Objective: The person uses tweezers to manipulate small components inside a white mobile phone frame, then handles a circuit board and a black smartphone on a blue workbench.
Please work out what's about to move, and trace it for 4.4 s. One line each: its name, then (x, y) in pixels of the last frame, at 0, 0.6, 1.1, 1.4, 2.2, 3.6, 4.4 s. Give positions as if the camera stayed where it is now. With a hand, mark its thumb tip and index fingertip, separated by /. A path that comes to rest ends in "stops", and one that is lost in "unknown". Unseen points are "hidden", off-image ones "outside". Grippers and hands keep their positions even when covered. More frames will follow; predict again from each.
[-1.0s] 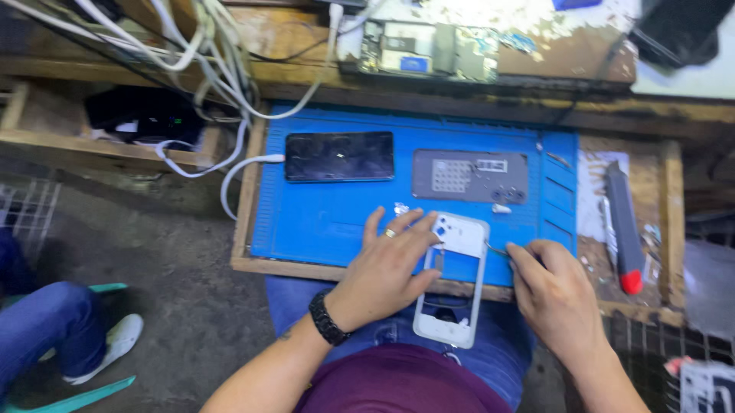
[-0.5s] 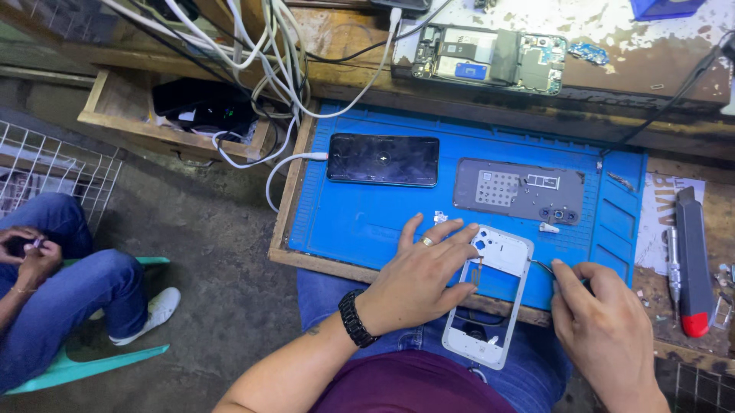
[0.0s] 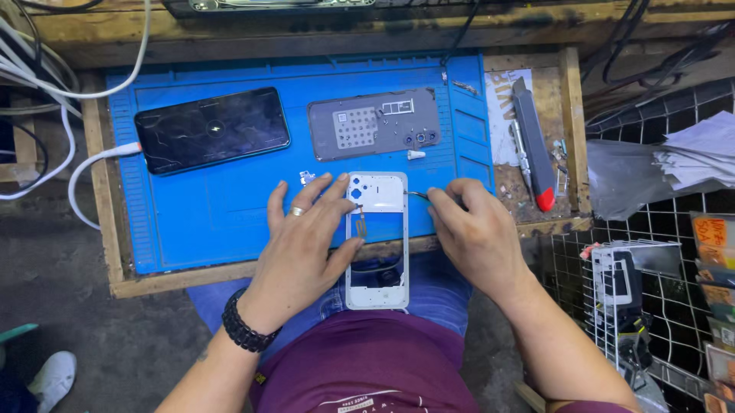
black tweezers: (430, 197) (426, 198) (428, 190) (437, 183) (441, 203) (393, 273) (438, 208)
left hand: (355, 244)/(353, 209) (356, 245)/(350, 207) (343, 244)/(335, 207) (338, 244)/(327, 209) (342, 240)/(329, 205) (373, 270)/(370, 260) (323, 294)/(314, 293)
right hand: (435, 213)/(432, 192) (440, 212)/(428, 193) (433, 198)/(434, 189) (441, 191)/(441, 184) (432, 207)/(435, 189) (411, 291)/(397, 271) (447, 217)/(440, 200)

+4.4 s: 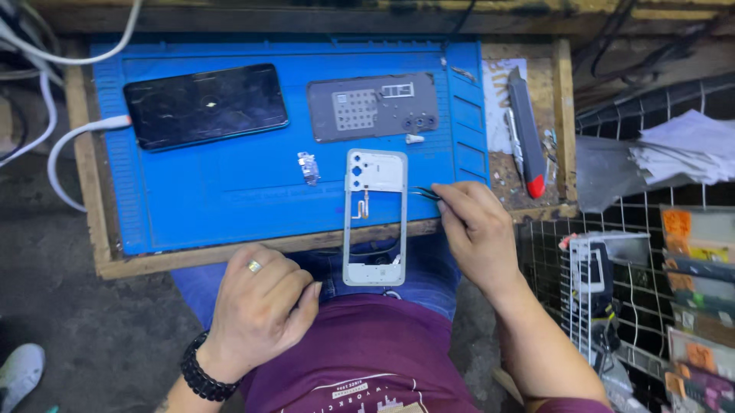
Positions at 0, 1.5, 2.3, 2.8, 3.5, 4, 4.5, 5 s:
black tweezers: (434, 195) (424, 192) (425, 198) (435, 212) (391, 307) (466, 186) (445, 186) (463, 190)
left hand: (318, 285)/(309, 284) (353, 293)/(344, 236) (355, 292)/(344, 236) (356, 289)/(342, 227) (365, 321)/(356, 306) (366, 300)/(338, 254) (327, 252)/(306, 216) (259, 185)/(239, 144)
right hand: (444, 204)/(437, 187) (434, 202)/(428, 187) (435, 204)/(428, 194) (444, 224)/(437, 204) (416, 320)/(398, 300) (471, 197)/(470, 177) (443, 210)/(436, 187) (433, 259)/(418, 228)

